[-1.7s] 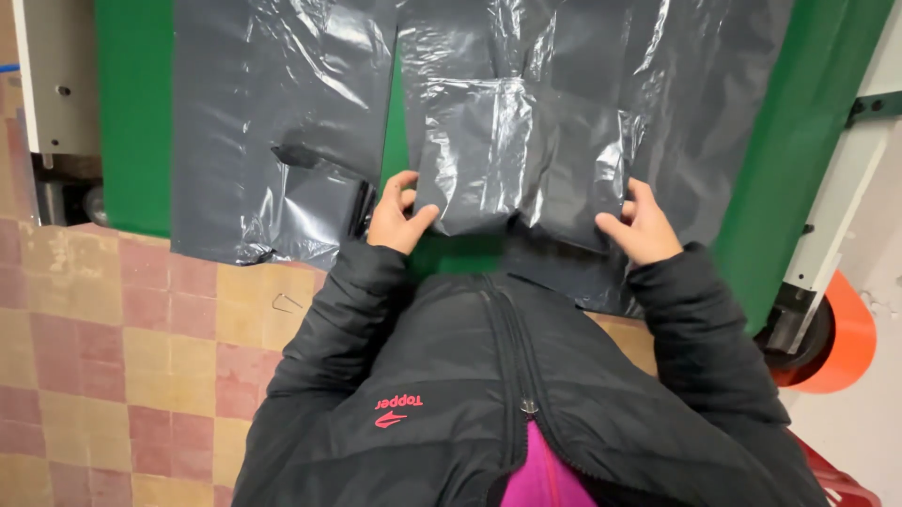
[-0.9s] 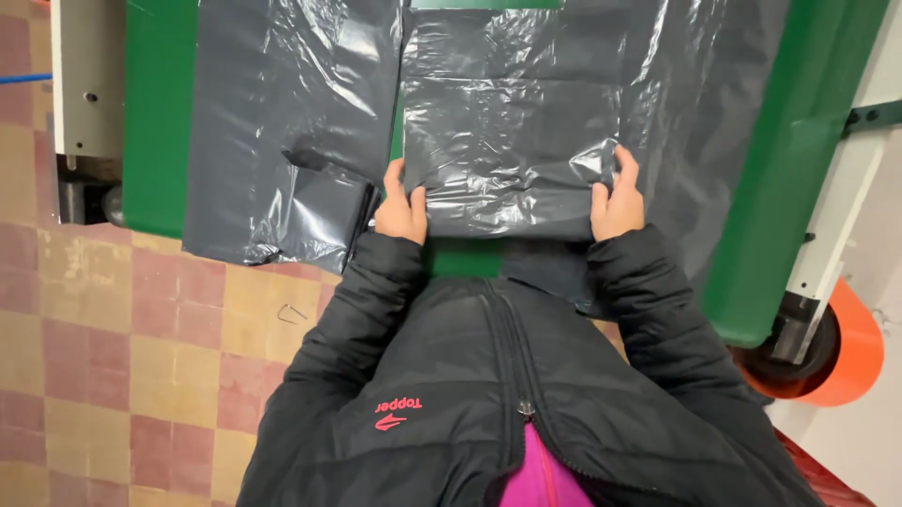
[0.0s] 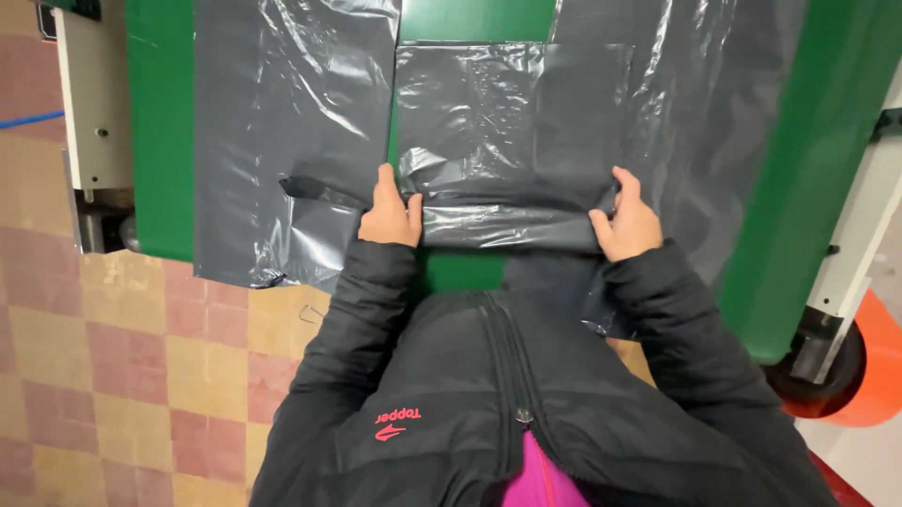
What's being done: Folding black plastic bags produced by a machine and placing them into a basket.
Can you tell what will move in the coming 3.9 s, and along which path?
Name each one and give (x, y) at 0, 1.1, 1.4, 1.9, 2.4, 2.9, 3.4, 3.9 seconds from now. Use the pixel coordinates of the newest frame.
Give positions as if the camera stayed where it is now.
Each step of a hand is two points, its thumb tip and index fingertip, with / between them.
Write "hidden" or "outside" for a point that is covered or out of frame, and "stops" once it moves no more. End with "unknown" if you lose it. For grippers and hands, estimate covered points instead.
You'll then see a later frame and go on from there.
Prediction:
black plastic bag: (510, 148) (491, 206) (485, 228) (544, 238) (580, 229) (492, 283) (256, 258) (241, 234)
folded black plastic bag: (321, 228) (321, 228) (321, 228) (321, 228) (321, 228) (321, 228) (259, 211) hidden
left hand: (417, 192)/(384, 158) (372, 131)/(431, 129) (430, 221)/(412, 185) (514, 252)/(507, 243) (555, 190)/(541, 177) (483, 264)/(478, 250) (238, 238)/(255, 246) (289, 225)/(268, 219)
right hand: (595, 213)/(620, 170) (571, 239)/(562, 235) (569, 243)/(561, 235) (519, 277)/(508, 252) (596, 249)/(591, 223) (527, 267)/(542, 225) (306, 212)/(305, 197) (306, 282)/(279, 235)

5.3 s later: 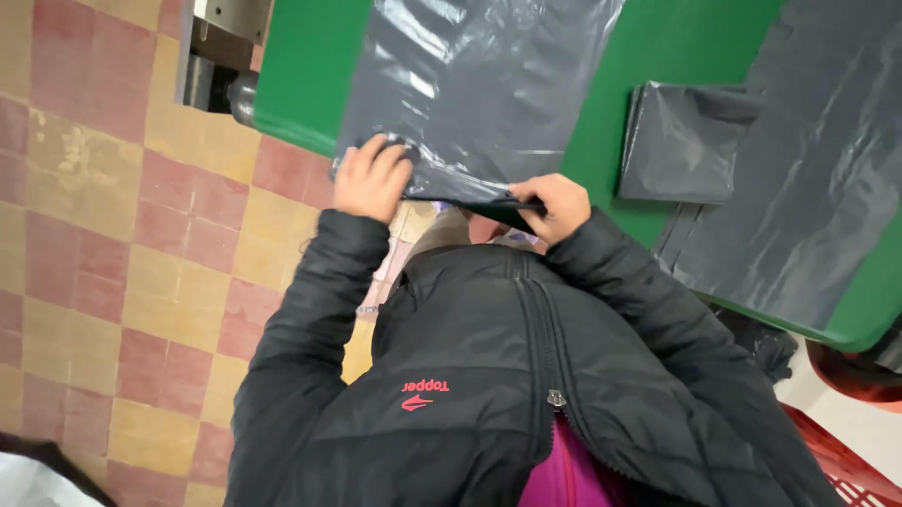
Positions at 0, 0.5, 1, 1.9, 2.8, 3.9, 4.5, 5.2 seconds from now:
black plastic bag: (476, 85) (506, 30) outside (499, 20) (536, 103) (714, 147) (626, 110) (593, 55)
black plastic bag: (817, 162) (817, 162) (817, 162) (817, 162) (817, 162) (817, 162) (794, 132) (834, 122)
left hand: (400, 173)/(405, 162) (411, 27)/outside outside outside (506, 78)/(498, 108) (728, 106)/(731, 57) (637, 67)/(608, 25) (723, 275)/(741, 266)
right hand: (521, 208)/(517, 192) (624, 97)/(640, 47) outside (554, 87)/(547, 77) (512, 176)/(496, 153) (712, 169)/(757, 162) (809, 291)/(843, 296) (877, 265)/outside

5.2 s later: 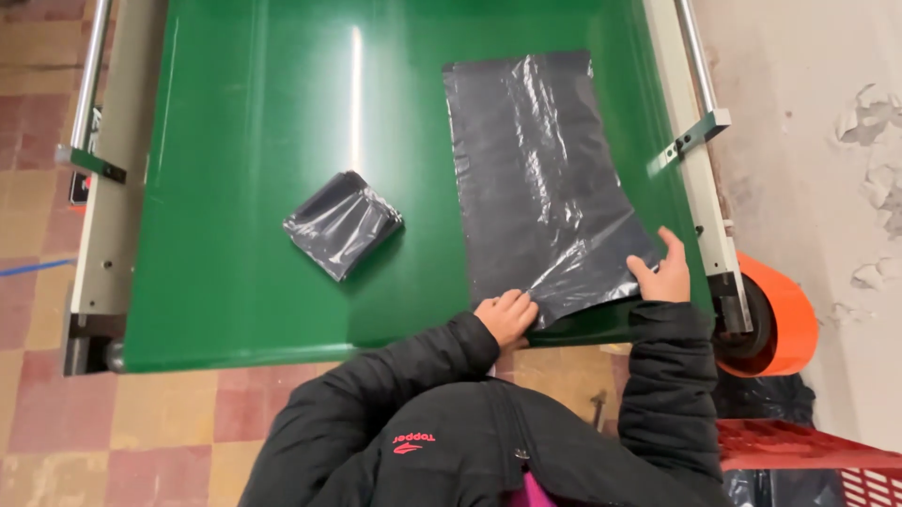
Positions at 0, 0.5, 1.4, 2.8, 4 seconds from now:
black plastic bag: (543, 190) (536, 228) (533, 217) (513, 219) (546, 258)
left hand: (525, 321)/(531, 308) (470, 286)/(471, 277) (445, 226)/(446, 226) (555, 242)/(551, 206) (527, 263)/(517, 271)
right hand: (628, 260)/(659, 234) (689, 301)/(642, 272) (612, 251)/(628, 256) (554, 170)/(560, 146) (531, 310)/(525, 294)

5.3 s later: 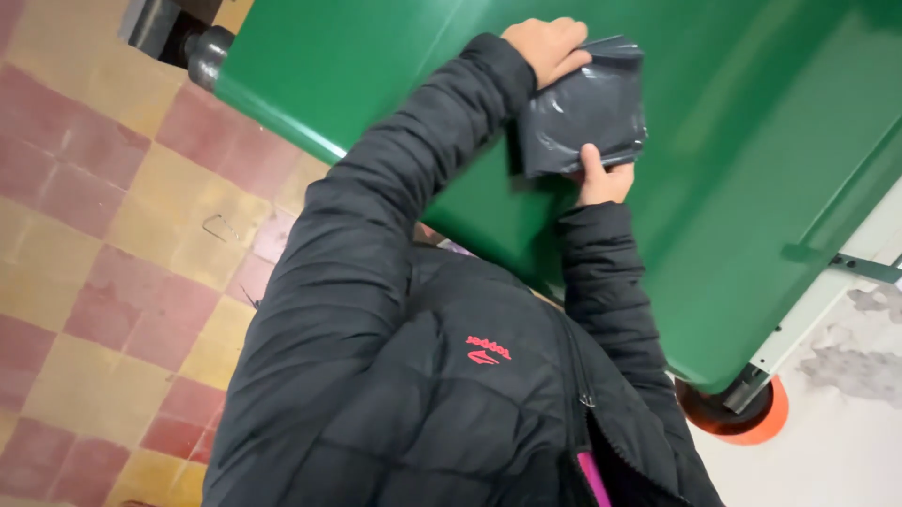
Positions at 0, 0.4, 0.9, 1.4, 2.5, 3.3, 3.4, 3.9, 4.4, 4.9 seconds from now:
black plastic bag: (585, 110) (600, 109) (604, 105) (552, 198) outside hidden hidden hidden hidden hidden
left hand: (588, 59)/(575, 45) (599, 41)/(570, 35) (620, 78)/(620, 29) (551, 176)/(547, 138) (649, 390)/(660, 386) (520, 187)/(497, 194) (475, 141)/(457, 151) outside outside outside
right hand: (588, 146)/(608, 130) (602, 146)/(622, 128) (573, 137)/(622, 96) (514, 216)/(565, 196) outside (687, 476)/(680, 468) (670, 406)/(664, 398) (515, 232)/(509, 229) (528, 222)/(524, 222) (510, 191)/(502, 190)

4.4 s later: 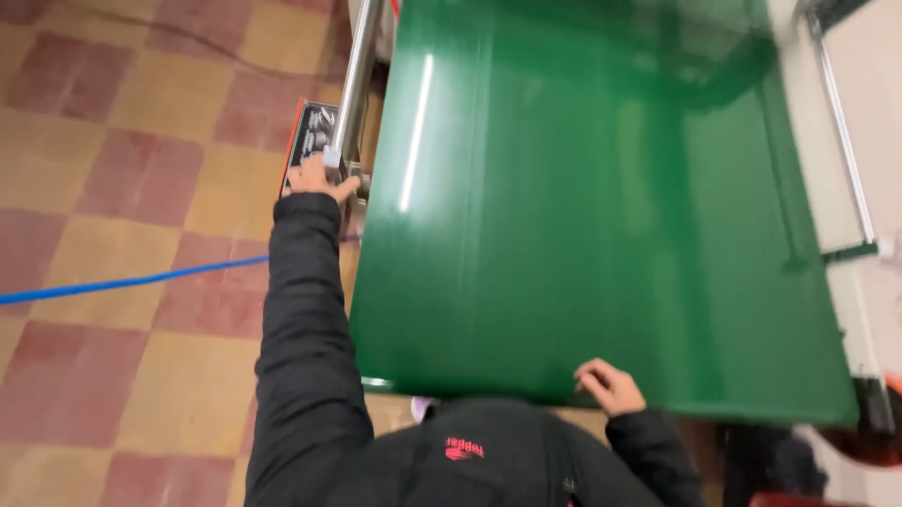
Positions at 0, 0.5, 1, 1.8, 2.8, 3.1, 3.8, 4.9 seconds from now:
left hand: (358, 190)/(327, 162) (378, 215)/(347, 191) (623, 358)/(616, 311) (602, 331)/(650, 335) (576, 315)/(587, 348) (548, 304)/(571, 349) (558, 311)/(565, 346) (623, 381)/(607, 381)
right hand: (583, 377)/(579, 379) (556, 361)/(549, 363) (570, 308)/(550, 298) (673, 377)/(664, 363) (555, 321)/(538, 318) (562, 318)/(551, 305) (574, 359)/(589, 310) (615, 373)/(583, 339)

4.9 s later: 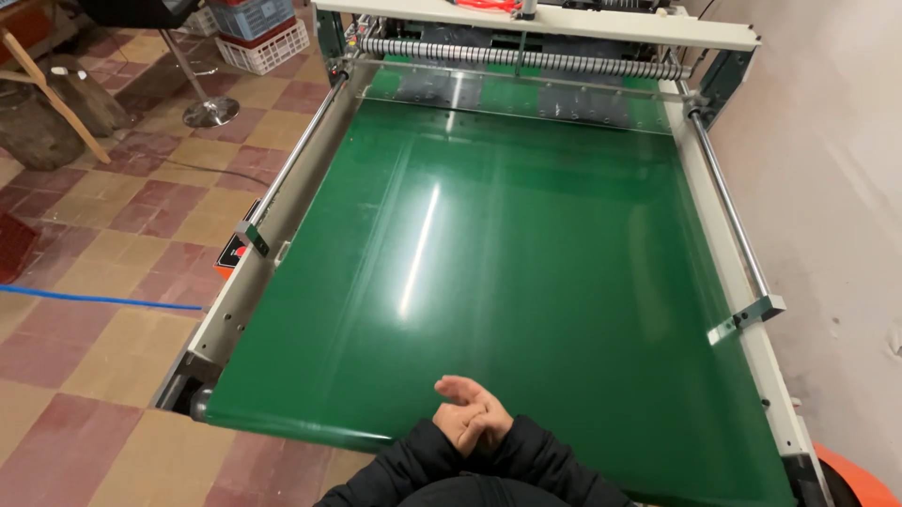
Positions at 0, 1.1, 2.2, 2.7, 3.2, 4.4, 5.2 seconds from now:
left hand: (484, 425)/(480, 430) (505, 412)/(492, 352) (484, 418)/(455, 359) (500, 470)/(489, 387) (504, 466)/(497, 391) (502, 447)/(487, 415) (448, 378)/(464, 424)
right hand: (465, 410)/(446, 379) (499, 375)/(453, 376) (490, 365)/(438, 370) (528, 331)/(458, 330) (542, 334)/(471, 330) (473, 394)/(471, 358) (455, 406)/(450, 398)

